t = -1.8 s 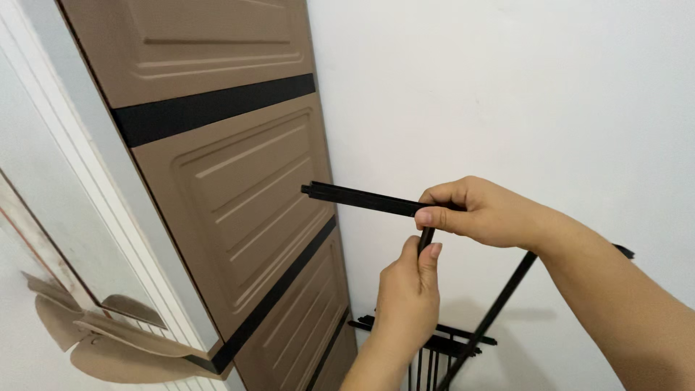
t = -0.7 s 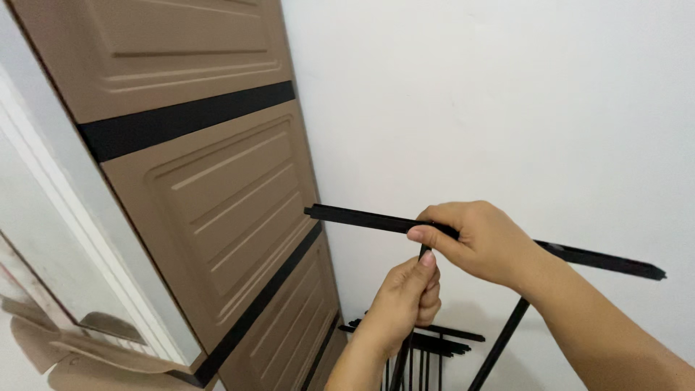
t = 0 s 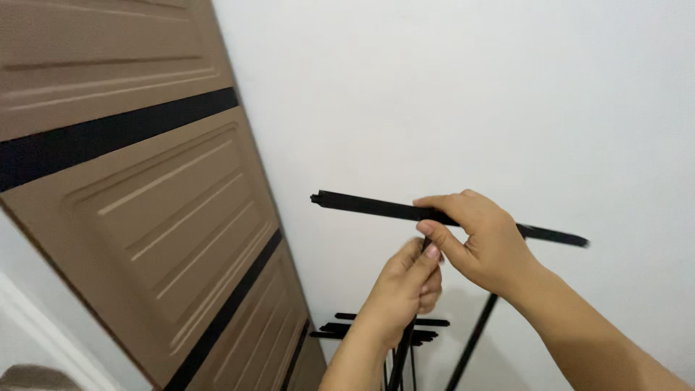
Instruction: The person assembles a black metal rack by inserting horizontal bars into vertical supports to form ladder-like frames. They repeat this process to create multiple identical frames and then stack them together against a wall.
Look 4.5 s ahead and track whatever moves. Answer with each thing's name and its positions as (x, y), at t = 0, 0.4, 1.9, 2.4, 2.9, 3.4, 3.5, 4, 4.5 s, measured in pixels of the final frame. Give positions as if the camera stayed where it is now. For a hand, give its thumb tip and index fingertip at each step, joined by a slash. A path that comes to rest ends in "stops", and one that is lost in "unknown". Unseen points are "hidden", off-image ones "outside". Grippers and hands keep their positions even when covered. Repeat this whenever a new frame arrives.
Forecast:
black ladder-like rack frame: (447, 299) (492, 296) (537, 318) (503, 318) (471, 325) (464, 331) (460, 328) (474, 324) (498, 326)
left hand: (433, 244)/(437, 264) (479, 238)/(477, 241) (504, 264)/(506, 296) (467, 267)/(456, 277) (427, 273)/(415, 278) (425, 280)/(425, 281) (437, 284)/(445, 303) (445, 287)/(451, 306) (455, 281)/(470, 302)
right hand: (423, 228)/(421, 204) (486, 220)/(480, 194) (494, 241)/(501, 260) (439, 237)/(468, 266) (404, 244)/(435, 265) (397, 258)/(426, 266) (398, 268)/(416, 271) (426, 254)/(444, 267) (439, 255)/(453, 261)

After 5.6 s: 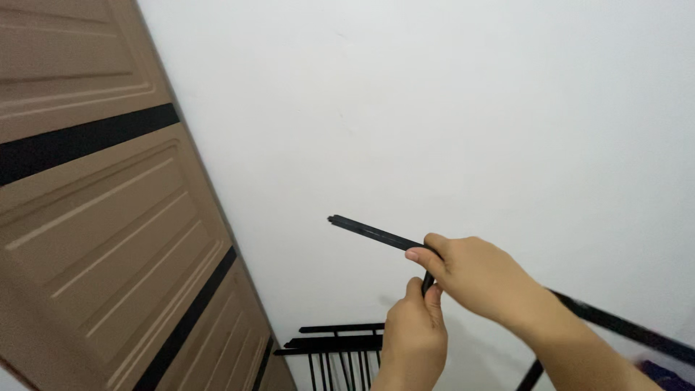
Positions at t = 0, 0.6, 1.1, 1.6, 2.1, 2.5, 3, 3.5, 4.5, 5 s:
black ladder-like rack frame: (478, 337) (496, 321) (478, 300) (425, 285) (369, 328) (353, 358) (345, 386) (320, 357) (318, 360) (333, 341)
left hand: (435, 287)/(433, 298) (438, 344)/(421, 321) (416, 365)/(399, 332) unknown
right hand: (410, 251)/(434, 273) (460, 261)/(486, 284) (425, 240)/(450, 260) (382, 251)/(407, 270) (318, 264)/(349, 281) (290, 265)/(318, 278) (278, 272)/(317, 286) (314, 297)/(319, 276) (387, 260)/(374, 249) (400, 255)/(388, 244)

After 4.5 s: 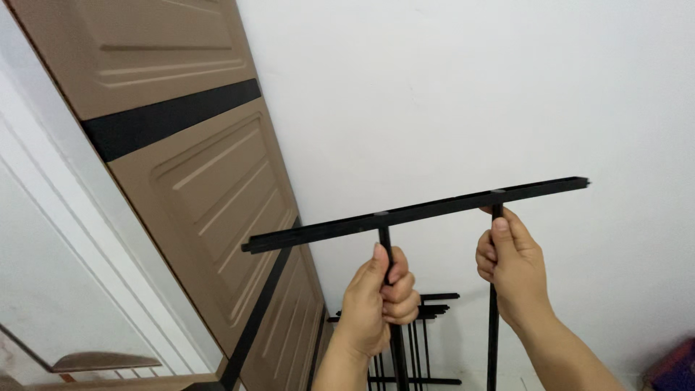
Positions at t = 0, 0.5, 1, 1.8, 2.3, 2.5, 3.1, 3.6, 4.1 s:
black ladder-like rack frame: (445, 299) (443, 288) (447, 287) (412, 328) (425, 344) (416, 341) (410, 319) (422, 296) (421, 310)
left hand: (372, 240)/(390, 278) (377, 278)/(393, 286) (400, 337)/(406, 354) (400, 238)/(373, 203) (417, 217)/(393, 227) (423, 221)/(396, 229) (408, 222)/(397, 195) (367, 250)/(385, 255) (380, 248)/(394, 276)
right hand: (499, 218)/(477, 210) (508, 213)/(490, 206) (511, 205)/(491, 202) (415, 246)/(398, 245) (407, 244)/(405, 248) (408, 246)/(398, 257) (425, 216)/(412, 227) (473, 196)/(460, 191) (427, 204)/(436, 156)

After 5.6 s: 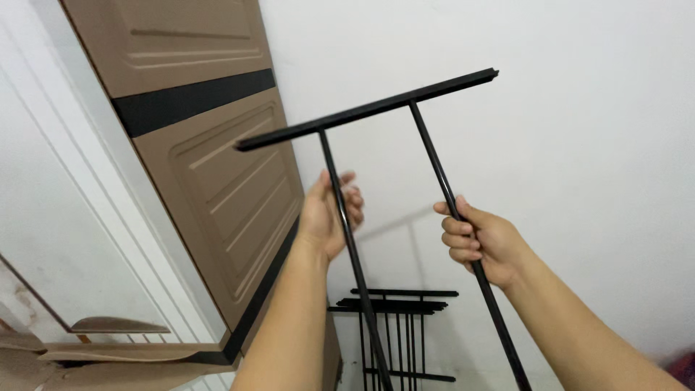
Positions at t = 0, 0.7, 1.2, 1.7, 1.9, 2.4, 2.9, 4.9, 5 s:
black ladder-like rack frame: (410, 244) (416, 258) (401, 258) (420, 219) (426, 229) (423, 234) (419, 202) (413, 199) (414, 198)
left hand: (328, 175)/(354, 183) (363, 237)/(366, 238) (350, 220)/(357, 222) (356, 193)/(368, 182) (359, 201)/(373, 197) (363, 197)/(367, 201) (355, 178)/(359, 184) (343, 179)/(337, 175) (350, 169)/(358, 172)
right hand: (459, 199)/(437, 211) (464, 211)/(448, 221) (456, 210)/(435, 209) (453, 187)/(430, 187) (455, 181)/(440, 193) (444, 197)/(444, 211) (450, 166)/(439, 171) (445, 161)/(438, 170) (453, 160)/(432, 166)

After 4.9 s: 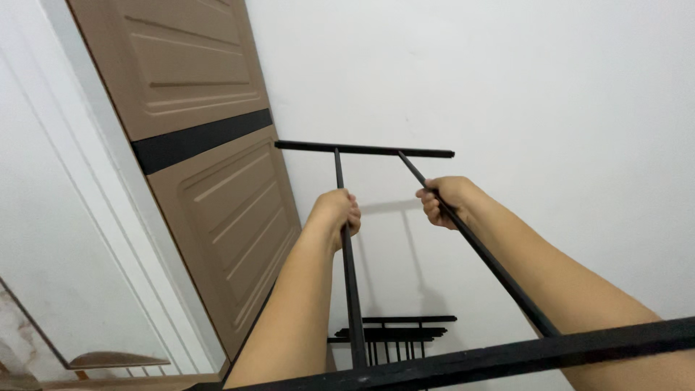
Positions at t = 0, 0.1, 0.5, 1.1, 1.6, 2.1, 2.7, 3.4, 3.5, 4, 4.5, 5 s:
black ladder-like rack frame: (400, 223) (400, 221) (397, 230) (402, 215) (402, 203) (397, 193) (404, 200) (389, 185) (390, 183) (389, 178) (392, 158) (383, 168)
left hand: (335, 205)/(329, 201) (341, 196)/(348, 199) (342, 212)/(344, 214) (350, 208)/(351, 209) (346, 183)/(351, 187) (341, 188)/(347, 184) (357, 200)/(357, 202) (336, 189)/(344, 188) (335, 187)/(346, 185) (340, 191)/(346, 187) (331, 174)/(339, 173) (357, 145)/(358, 148)
right hand: (428, 186)/(421, 195) (434, 185)/(416, 191) (426, 191)/(415, 203) (430, 179)/(432, 184) (437, 164)/(424, 178) (441, 164)/(427, 166) (446, 176)/(444, 184) (441, 170)/(435, 167) (438, 169)/(438, 168) (438, 173)/(440, 167) (460, 137)/(439, 143) (447, 227)/(452, 230)

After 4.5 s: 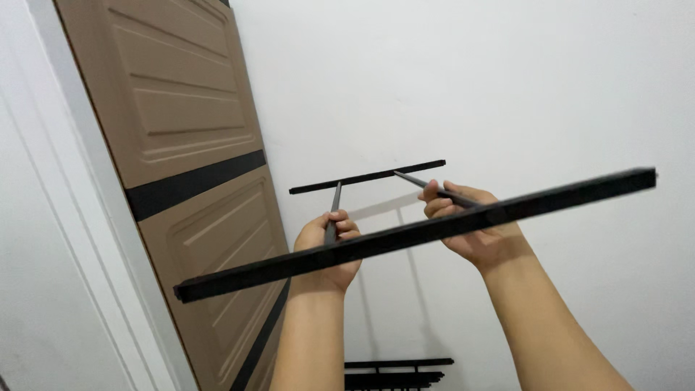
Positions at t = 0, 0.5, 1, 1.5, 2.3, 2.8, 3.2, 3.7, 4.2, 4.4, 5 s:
black ladder-like rack frame: (382, 201) (374, 208) (395, 231) (359, 238) (393, 187) (413, 215) (417, 204) (410, 206) (409, 198) (416, 198) (419, 208)
left hand: (324, 216)/(331, 216) (349, 187)/(350, 190) (377, 184)/(392, 188) (319, 295)/(302, 297) (292, 287)/(290, 286) (253, 258)/(271, 263) (258, 228)/(277, 227) (250, 223)/(267, 222) (245, 217)/(273, 219) (249, 208)/(277, 216) (251, 222)/(275, 223)
right hand: (446, 180)/(427, 185) (439, 268)/(444, 271) (443, 228)/(444, 206) (385, 243)/(387, 218) (544, 119)/(539, 95) (569, 180)/(552, 188) (578, 185)/(562, 192) (578, 191)/(562, 191) (577, 182)/(560, 187) (586, 187)/(570, 191) (605, 186)/(576, 196)

